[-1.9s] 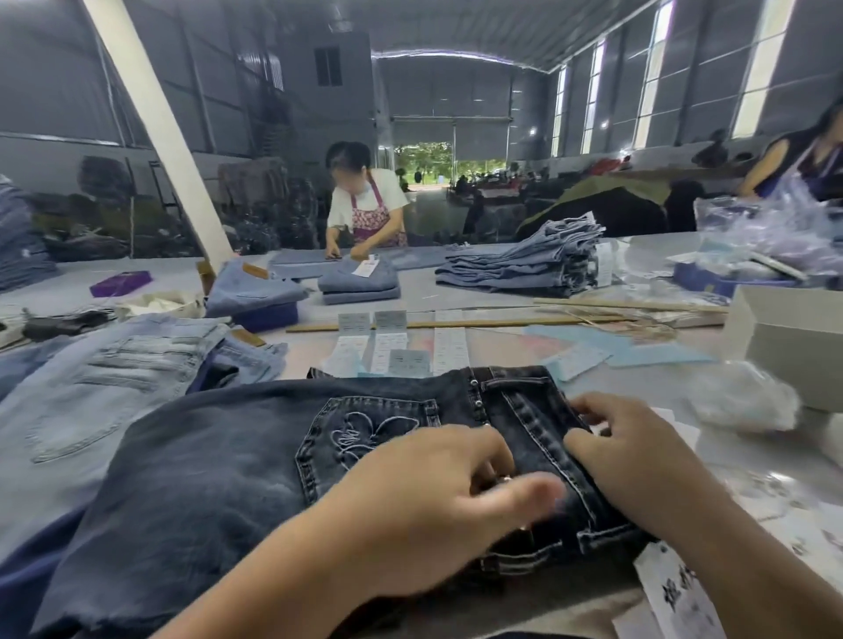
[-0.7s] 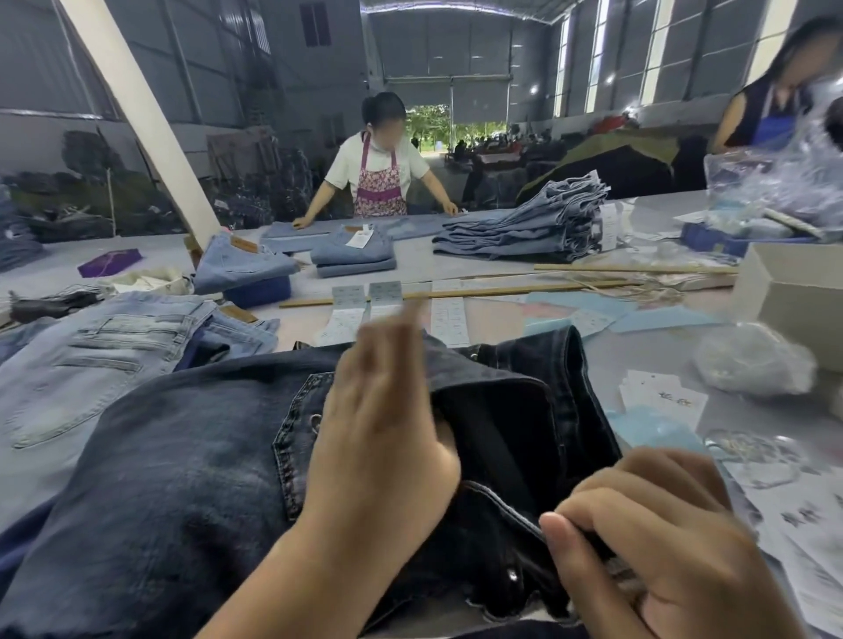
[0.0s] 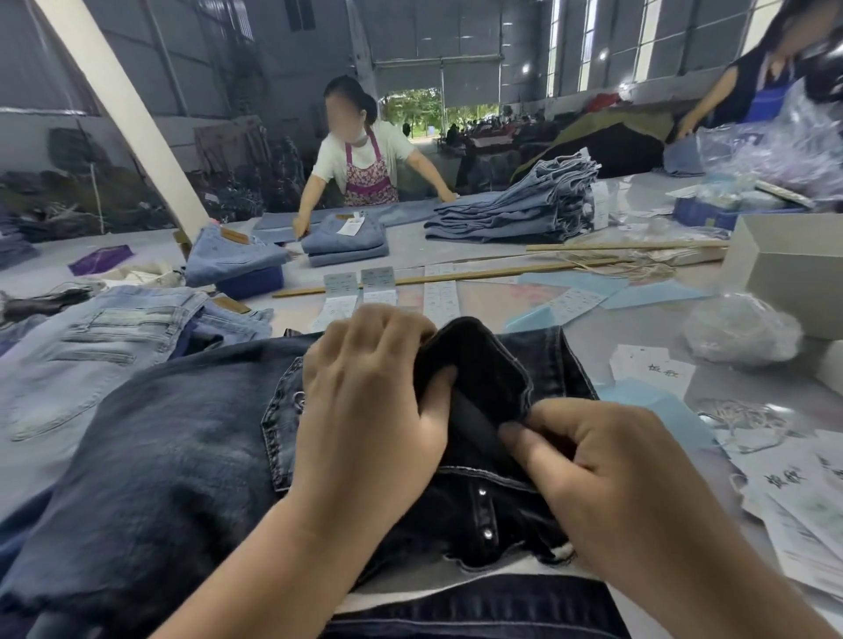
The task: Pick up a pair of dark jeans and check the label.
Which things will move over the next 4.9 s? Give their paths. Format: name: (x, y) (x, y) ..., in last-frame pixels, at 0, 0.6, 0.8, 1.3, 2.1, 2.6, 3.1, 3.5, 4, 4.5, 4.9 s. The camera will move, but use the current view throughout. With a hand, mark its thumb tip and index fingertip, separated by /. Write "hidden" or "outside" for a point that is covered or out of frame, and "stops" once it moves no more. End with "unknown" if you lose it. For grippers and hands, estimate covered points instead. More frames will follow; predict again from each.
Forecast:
dark jeans with embroidered pocket: (290, 468) (287, 479) (277, 478) (304, 475) (376, 468) (342, 466) (350, 458) (352, 461) (334, 460) (321, 457) (324, 461)
left hand: (444, 377)/(421, 347) (413, 468)/(448, 454) (392, 480)/(409, 483) (449, 390)/(437, 328) (506, 384)/(498, 381) (482, 404)/(486, 369) (566, 367)/(489, 368) (501, 406)/(498, 373) (463, 390)/(497, 309) (468, 386)/(513, 338) (468, 382)/(502, 350)
right hand: (496, 426)/(528, 455) (539, 388)/(545, 426) (553, 394)/(552, 426) (517, 450)/(513, 438) (627, 451)/(649, 393) (509, 445)/(521, 394) (453, 498)/(446, 503) (556, 404)/(582, 360) (564, 406)/(581, 367) (508, 395)/(499, 408) (526, 380)/(517, 406)

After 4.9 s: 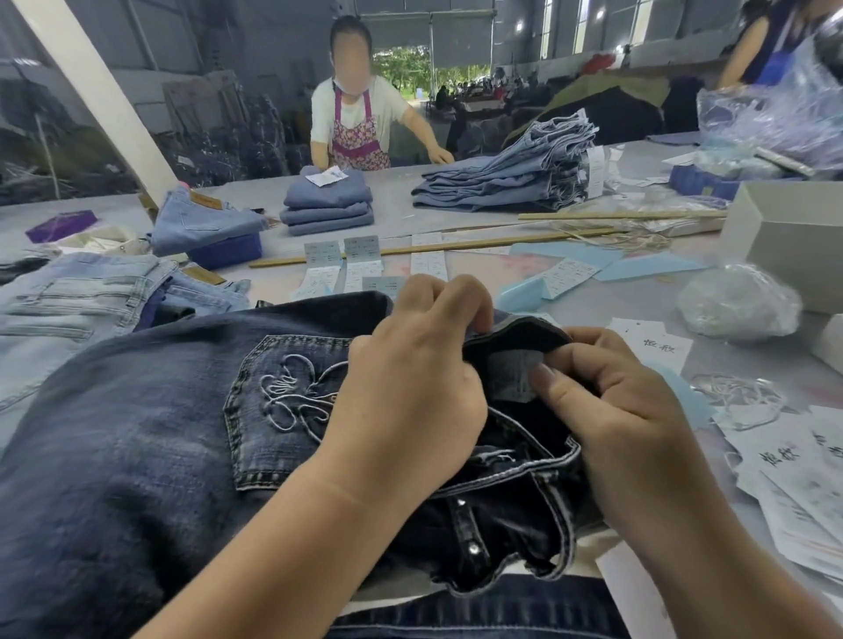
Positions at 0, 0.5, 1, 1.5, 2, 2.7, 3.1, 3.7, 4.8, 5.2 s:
dark jeans with embroidered pocket: (290, 455) (295, 449) (290, 455) (288, 459) (289, 456) (301, 455) (303, 459) (295, 460) (302, 458) (337, 436)
left hand: (458, 361)/(498, 326) (469, 369)/(502, 322) (484, 370)/(475, 402) (452, 361)/(460, 374) (490, 354)/(532, 299) (460, 362)/(513, 329) (474, 368)/(520, 363) (450, 369)/(502, 354) (466, 368)/(521, 362) (558, 327)/(560, 287)
right hand: (525, 359)/(513, 389) (534, 382)/(511, 398) (547, 415)/(491, 399) (469, 392)/(463, 384) (517, 386)/(505, 399) (536, 412)/(513, 421) (529, 408)/(513, 437) (552, 416)/(545, 444) (545, 399)/(532, 419) (536, 346)/(528, 343)

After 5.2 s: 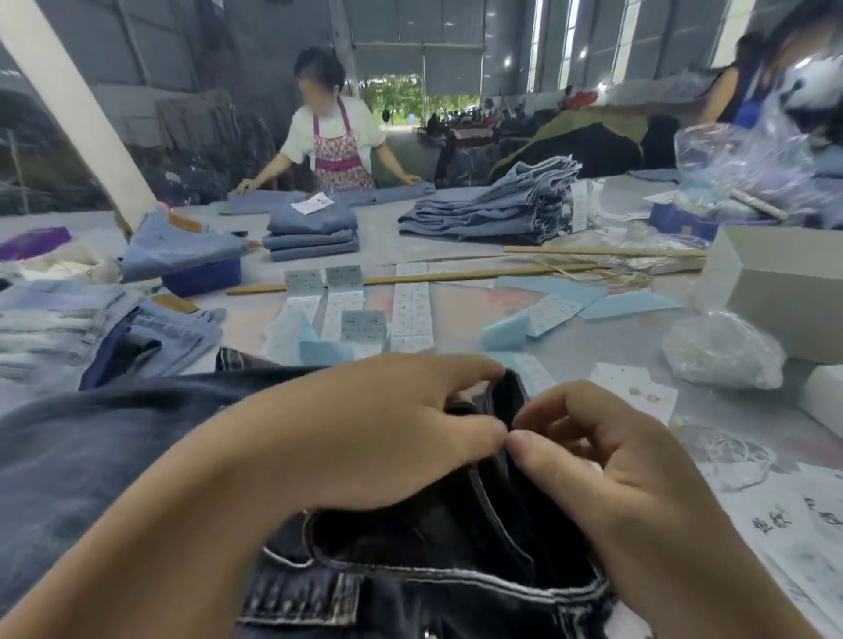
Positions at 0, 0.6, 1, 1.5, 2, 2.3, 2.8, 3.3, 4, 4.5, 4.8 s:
dark jeans with embroidered pocket: (290, 527) (274, 431) stops
strip of printed stickers: hidden (298, 347) (293, 350) (285, 362) (291, 375) (299, 372) (297, 375) (312, 359) (305, 368) (308, 364) (332, 352)
left hand: (537, 423)/(540, 363) (307, 315)/(298, 314) (285, 368)/(282, 368) (236, 418)/(221, 422) (221, 432)/(222, 428) (276, 406)/(249, 421) (257, 407)/(247, 406) (241, 419)/(240, 407) (283, 418)/(283, 397) (288, 403)/(289, 385) (283, 399)/(273, 403)
right hand: (513, 442)/(505, 429) (438, 244)/(447, 260) (363, 280)/(362, 291) (306, 380)/(292, 368) (325, 405)/(318, 400) (335, 399)/(333, 388) (332, 402)/(331, 387) (350, 370)/(343, 356) (324, 403)/(318, 394) (305, 401)/(307, 372) (319, 405)/(345, 380)

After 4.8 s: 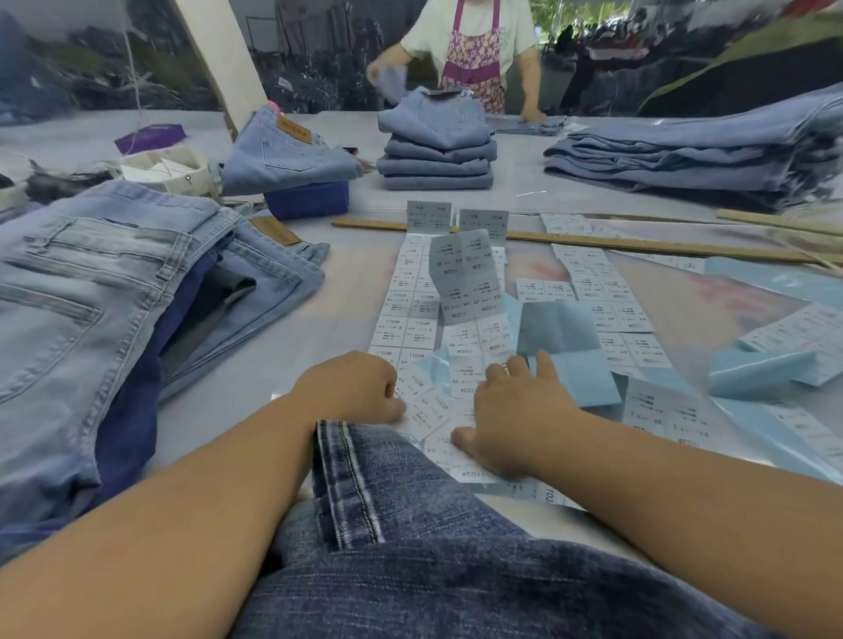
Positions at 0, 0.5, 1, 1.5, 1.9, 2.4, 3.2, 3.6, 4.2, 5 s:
strip of printed stickers: (477, 345) (469, 345) (468, 347) (467, 348) (465, 350) stops
left hand: (400, 399)/(385, 401) (418, 428)/(394, 402) (416, 424)/(428, 392) (420, 431)/(435, 408) (417, 431)/(436, 404) (417, 432)/(429, 415) (411, 424)/(431, 414) (413, 416)/(431, 399) (419, 411)/(420, 409) (419, 346)/(419, 345)
right hand: (453, 427)/(485, 387) (462, 421)/(445, 381) (462, 430)/(441, 398) (461, 430)/(438, 402) (460, 430)/(432, 396) (457, 432)/(434, 402) (460, 433)/(431, 392) stops

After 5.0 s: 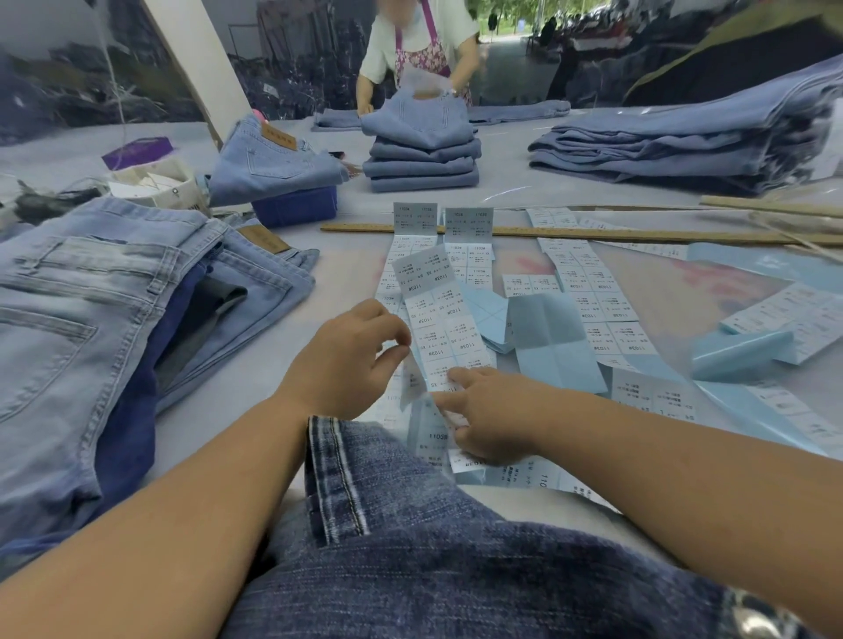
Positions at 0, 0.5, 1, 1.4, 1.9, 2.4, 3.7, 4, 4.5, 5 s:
strip of printed stickers: (447, 347) (464, 380) (524, 370) (589, 360) stops
small printed sticker: (410, 378) (450, 305) hidden hidden hidden hidden outside outside outside outside
left hand: (405, 346)/(406, 344) (417, 275)/(425, 283) unknown
right hand: (453, 429)/(422, 392) (488, 373)/(455, 327) unknown

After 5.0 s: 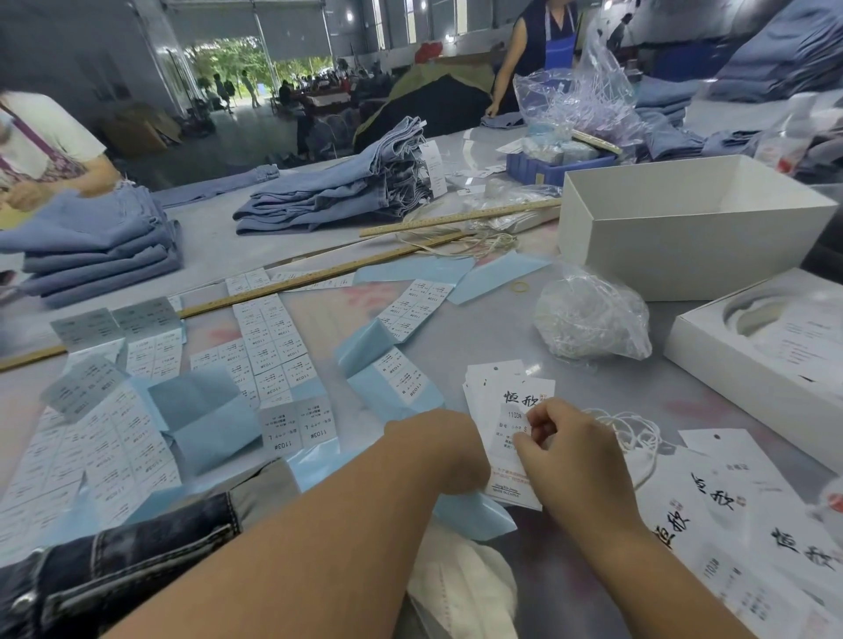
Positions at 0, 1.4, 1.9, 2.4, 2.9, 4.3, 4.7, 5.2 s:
small printed sticker: (511, 436) (526, 432) (516, 453) (525, 432) (549, 427) (515, 388) (514, 382) (503, 323)
white hang tag: (515, 444) (523, 440) (518, 457) (527, 426) (550, 426) (514, 375) (514, 373) (503, 320)
white tag string: hidden hidden hidden hidden hidden (592, 482) (582, 450) (622, 409)
left hand: (476, 468)/(462, 461) (479, 464)/(464, 451) (478, 448)/(466, 451) (528, 399)/(482, 379) (486, 398)/(469, 371) (495, 356)/(511, 338) (494, 343)/(501, 327) (481, 267)/(489, 241)
right hand: (521, 435)/(523, 430) (515, 444)/(546, 411) (530, 445)/(533, 423) (540, 405)/(543, 394) (580, 398)/(569, 404) (572, 487)/(556, 476) (571, 473)/(563, 471) (644, 360)/(642, 373)

